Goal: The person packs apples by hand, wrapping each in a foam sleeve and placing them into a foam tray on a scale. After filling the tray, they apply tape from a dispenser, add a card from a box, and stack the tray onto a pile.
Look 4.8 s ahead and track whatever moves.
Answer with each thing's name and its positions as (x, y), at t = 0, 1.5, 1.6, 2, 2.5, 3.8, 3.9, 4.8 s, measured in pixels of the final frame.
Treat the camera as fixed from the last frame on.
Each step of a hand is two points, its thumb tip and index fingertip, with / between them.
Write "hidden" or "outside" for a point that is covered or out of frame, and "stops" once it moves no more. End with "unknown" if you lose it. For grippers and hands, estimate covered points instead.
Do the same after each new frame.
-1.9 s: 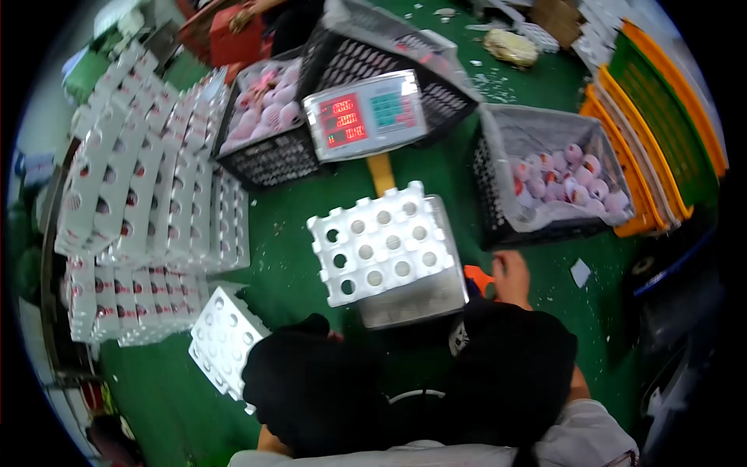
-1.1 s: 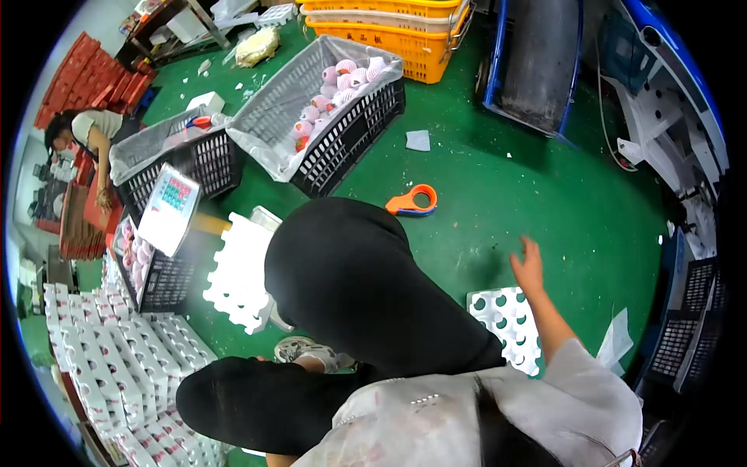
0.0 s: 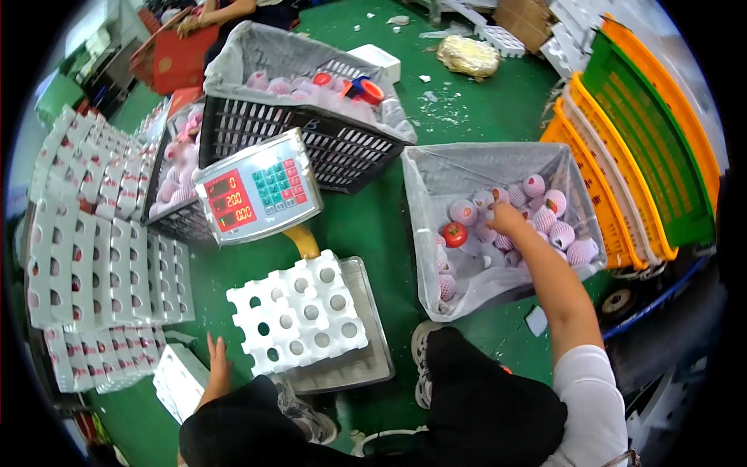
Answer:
white foam tray: (296, 313) (312, 313) (312, 312) (309, 322) stops
apple in foam sleeve: (496, 215) (309, 278) (309, 279) (319, 292) (319, 292) hidden hidden hidden
red apple: (454, 235) (454, 235) (454, 235) (454, 235) (451, 237) (169, 418) (191, 409) (243, 361)
white foam net sleeve: hidden hidden hidden hidden hidden (144, 358) (154, 344) (232, 265)
right hand: (488, 224)/(489, 212) (314, 293)/(304, 278) (311, 293)/(302, 280) (474, 215)/(476, 209) (445, 229)/(449, 231) (169, 382)/(153, 358) (172, 363)/(160, 343) (205, 247)/(205, 248)

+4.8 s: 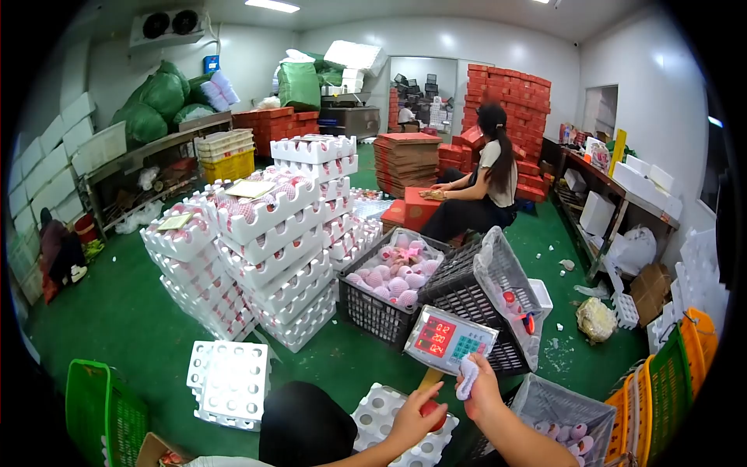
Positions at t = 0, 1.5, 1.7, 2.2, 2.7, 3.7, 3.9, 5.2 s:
red apple: (433, 414) (424, 398) (427, 395) (420, 388) (420, 393) (407, 401) (409, 394) (417, 382)
white foam net sleeve: (468, 376) (442, 399) (440, 392) (426, 391) (424, 393) (412, 399) (415, 398) (413, 383)
left hand: (444, 407)/(441, 384) (428, 395)/(437, 383) (420, 393)/(431, 379) (406, 386)/(411, 383) (404, 385)/(410, 383) (393, 383)/(420, 382) (393, 379)/(419, 380) (396, 375)/(398, 377)
right hand: (463, 361)/(459, 360) (435, 381)/(425, 384) (439, 377)/(431, 379) (437, 378)/(435, 379) (441, 368)/(438, 371) (424, 375)/(421, 377) (430, 377)/(432, 369) (404, 397)/(426, 367)

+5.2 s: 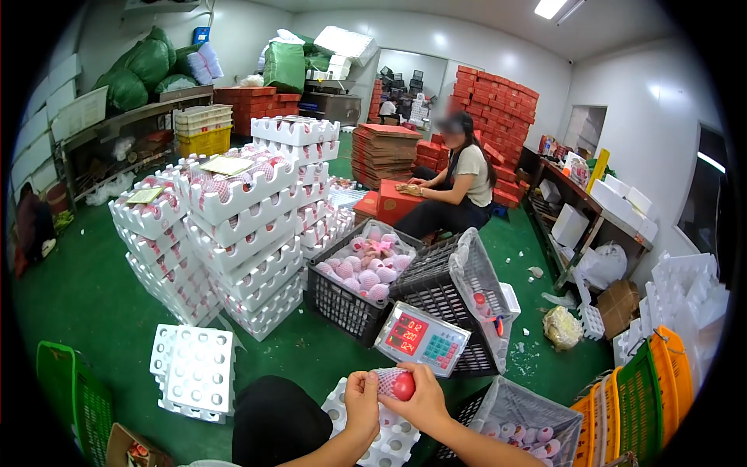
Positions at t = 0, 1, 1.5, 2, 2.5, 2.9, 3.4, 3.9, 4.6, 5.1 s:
red apple: (399, 384) (398, 392) (394, 392) (390, 391) (389, 386) (389, 386) (423, 403) (413, 417) stops
white foam net sleeve: (390, 383) (395, 391) (393, 392) (387, 390) (389, 385) (388, 385) (422, 403) (411, 416) stops
left hand: (371, 373)/(373, 376) (388, 384)/(405, 380) (383, 382)/(403, 381) (372, 386)/(395, 374) (372, 381)/(397, 372) (371, 378)/(393, 370) (365, 391)/(373, 388) outside/(369, 457) outside/(368, 462) outside/(373, 462)
right hand: (381, 397)/(404, 367) (397, 389)/(403, 372) (393, 392)/(398, 373) (395, 394)/(404, 369) (406, 387)/(410, 382) (410, 386)/(413, 366) (414, 411)/(425, 389) (405, 427)/(417, 408) (406, 428)/(410, 411) (407, 426)/(404, 417)

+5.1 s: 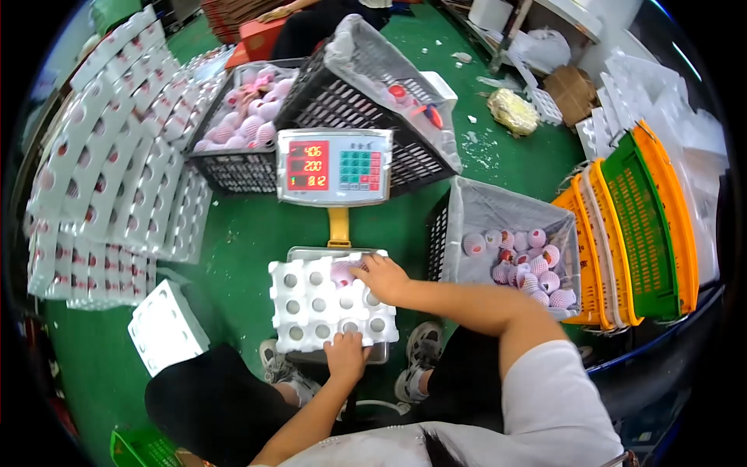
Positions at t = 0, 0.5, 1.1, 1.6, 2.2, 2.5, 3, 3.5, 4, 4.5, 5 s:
apple in foam sleeve: (493, 239) (494, 238) (491, 252) (430, 288) (406, 298) (310, 276) (316, 276) stops
apple in foam sleeve: hidden hidden (507, 239) (507, 239) (507, 239) (507, 239) (507, 239) (506, 240) (471, 269) (407, 313) (394, 322)
left hand: (369, 349)/(359, 339) (369, 346)/(367, 325) (438, 278)/(432, 255) (441, 304)/(420, 270) (396, 306)/(393, 285) (320, 281)/(295, 267) (314, 291)/(303, 266) (367, 312)/(368, 290) (430, 297)/(419, 263) (388, 293)/(406, 290) (374, 298)/(401, 300)
right hand: (370, 281)/(361, 272) (498, 241)/(495, 229) (504, 260)/(485, 228) (446, 294)/(450, 278) (421, 334)/(411, 325) (432, 327)/(427, 319) (499, 272)/(499, 264) (500, 244)/(510, 232) (488, 253)/(468, 250) (420, 303)/(431, 298) (406, 332)/(401, 297)

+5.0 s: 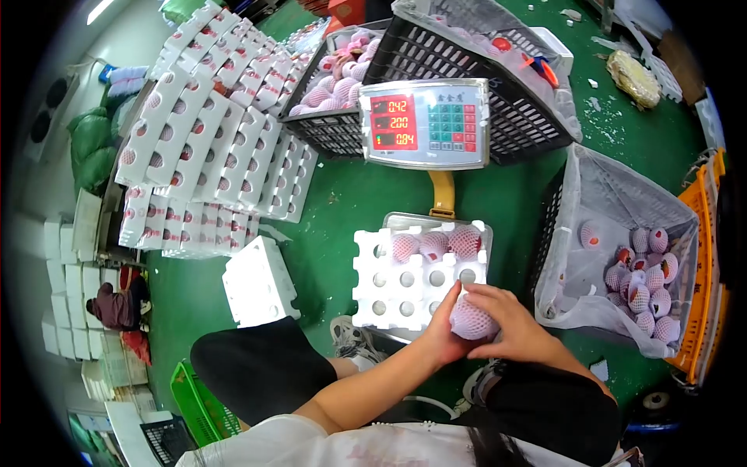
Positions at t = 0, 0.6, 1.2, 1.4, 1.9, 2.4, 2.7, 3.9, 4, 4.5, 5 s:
apple in foam sleeve: (473, 315) (470, 285) (469, 276) stops
apple in foam sleeve: (669, 267) (669, 267) (670, 263) (673, 253) (499, 302) (507, 317) (483, 322) (438, 273) stops
apple in foam sleeve: hidden hidden (625, 255) (625, 255) (625, 255) (625, 255) (625, 255) (625, 255) (622, 259) (604, 248) (521, 295)
left hand: (455, 283)/(488, 290) (469, 305)/(466, 272) (468, 296)/(476, 269) (476, 304)/(482, 273) (514, 316)/(497, 278) (478, 299)/(509, 289) (459, 300)/(470, 290) (435, 294)/(447, 272) (440, 298)/(449, 273) (475, 298)/(471, 258) (520, 306)/(513, 272)
right hand: (476, 334)/(479, 290) (567, 293)/(585, 241) (669, 271)/(668, 253) (669, 264)/(676, 240) (521, 301)/(527, 278) (531, 291)/(525, 294) (502, 308)/(489, 303) (626, 260)/(626, 252) (616, 272)/(616, 266) (603, 271)/(606, 238) (539, 296)/(537, 273)

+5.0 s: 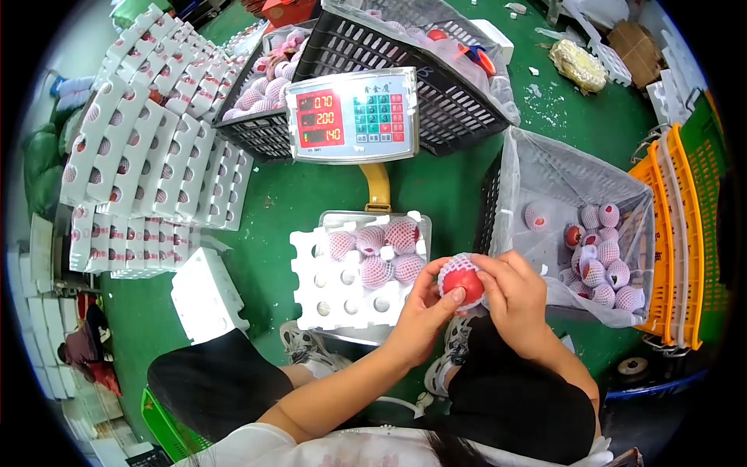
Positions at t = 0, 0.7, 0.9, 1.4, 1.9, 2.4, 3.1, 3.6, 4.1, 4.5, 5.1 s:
apple in foam sleeve: (462, 281) (416, 298) (304, 249) (310, 247) stops
apple in foam sleeve: (591, 216) (591, 216) (591, 216) (592, 215) (559, 203) (450, 280) (432, 321) (423, 327) (346, 276) stops
apple in foam sleeve: hidden hidden hidden hidden hidden (541, 256) (541, 256) (541, 256) (541, 256) (533, 251) (485, 285)
left hand: (462, 293)/(452, 259) (412, 318)/(401, 264) (318, 262)/(297, 233) (311, 260)/(314, 243) (356, 277)/(348, 250) (421, 264)/(443, 249) (425, 280)/(445, 279) (427, 348)/(419, 303) (346, 289)/(350, 268) (357, 289)/(358, 264) (475, 322)/(465, 257)
right hand: (481, 281)/(476, 258) (441, 322)/(444, 258) (488, 281)/(498, 226) (591, 213)/(596, 200) (556, 220)/(559, 193) (453, 309)/(460, 289) (445, 302)/(428, 286) (428, 314)/(431, 291) (573, 236)/(575, 223) (528, 268)/(525, 239) (492, 294)/(479, 270)

